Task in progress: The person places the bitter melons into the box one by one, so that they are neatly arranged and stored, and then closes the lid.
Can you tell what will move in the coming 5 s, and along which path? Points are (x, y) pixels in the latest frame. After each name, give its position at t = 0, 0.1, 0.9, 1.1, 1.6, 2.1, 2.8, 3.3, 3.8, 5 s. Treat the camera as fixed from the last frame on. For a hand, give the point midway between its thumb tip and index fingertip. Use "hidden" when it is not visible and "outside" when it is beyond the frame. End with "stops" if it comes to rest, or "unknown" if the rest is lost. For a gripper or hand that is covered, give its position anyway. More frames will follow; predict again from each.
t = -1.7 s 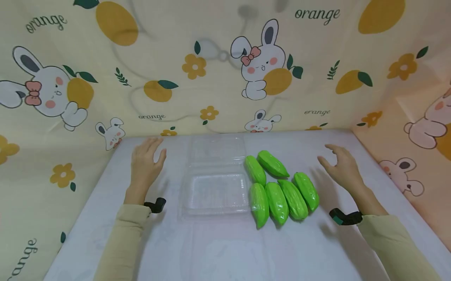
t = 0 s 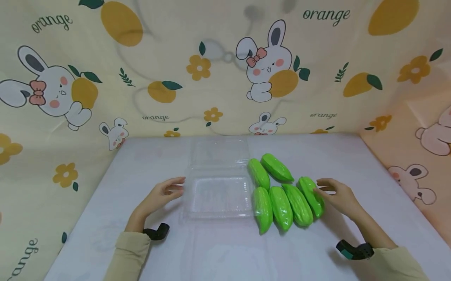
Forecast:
green bitter melon: (311, 196) (311, 196) (311, 196) (311, 197) (311, 194) (313, 188) (303, 183) (291, 185) (280, 183) (255, 181)
right hand: (319, 185) (319, 186) (317, 190) (317, 190) (319, 187) (321, 182) (311, 177) (299, 179) (289, 176) (263, 174)

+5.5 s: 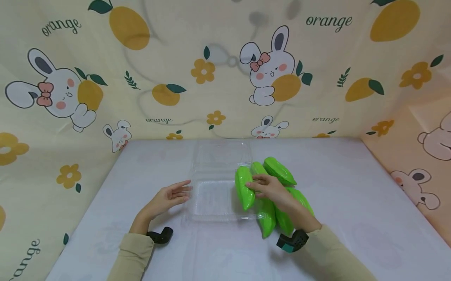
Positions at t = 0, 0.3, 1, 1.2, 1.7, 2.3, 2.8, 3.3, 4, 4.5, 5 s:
green bitter melon: (245, 187) (239, 188) (226, 193) (223, 192) (215, 189) (208, 193) (203, 194) stops
right hand: (253, 180) (247, 181) (233, 186) (230, 186) (222, 183) (214, 187) (209, 190) (209, 190) (213, 190) (216, 190) (223, 189)

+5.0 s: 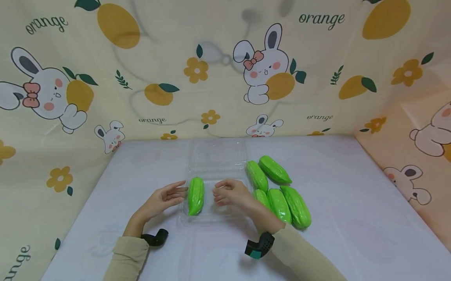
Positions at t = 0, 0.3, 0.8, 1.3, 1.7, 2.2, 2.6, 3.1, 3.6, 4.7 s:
right hand: (219, 189) (224, 188) (236, 182) (249, 180) (262, 174) (276, 165) (278, 159) (284, 157) (283, 162) (280, 167)

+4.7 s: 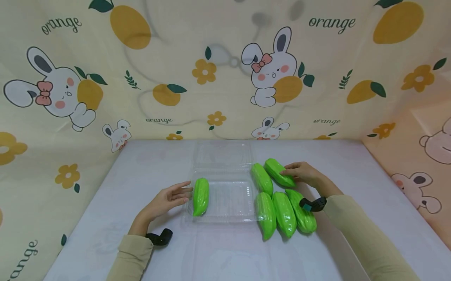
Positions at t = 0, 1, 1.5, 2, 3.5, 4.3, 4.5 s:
green bitter melon: (280, 173) (281, 168) (275, 171) (269, 175) (240, 185) (223, 193) (221, 192)
right hand: (286, 170) (288, 166) (283, 170) (279, 173) (248, 186) (230, 192) (228, 191)

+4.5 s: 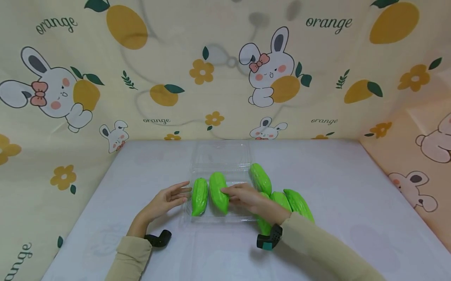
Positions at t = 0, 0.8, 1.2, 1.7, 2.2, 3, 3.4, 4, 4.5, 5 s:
right hand: (226, 192) (223, 197) (223, 200) (227, 197) (234, 189) (248, 177) (255, 174) (263, 173) (270, 168) (271, 170)

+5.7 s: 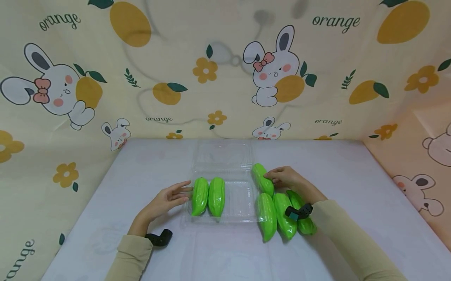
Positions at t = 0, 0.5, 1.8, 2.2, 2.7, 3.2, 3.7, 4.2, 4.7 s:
green bitter melon: (264, 179) (264, 179) (269, 173) (268, 174) (264, 177) (257, 182) (250, 185) (246, 187) (239, 189)
right hand: (270, 175) (270, 174) (277, 168) (276, 169) (271, 173) (266, 177) (260, 179) (255, 180) (249, 182)

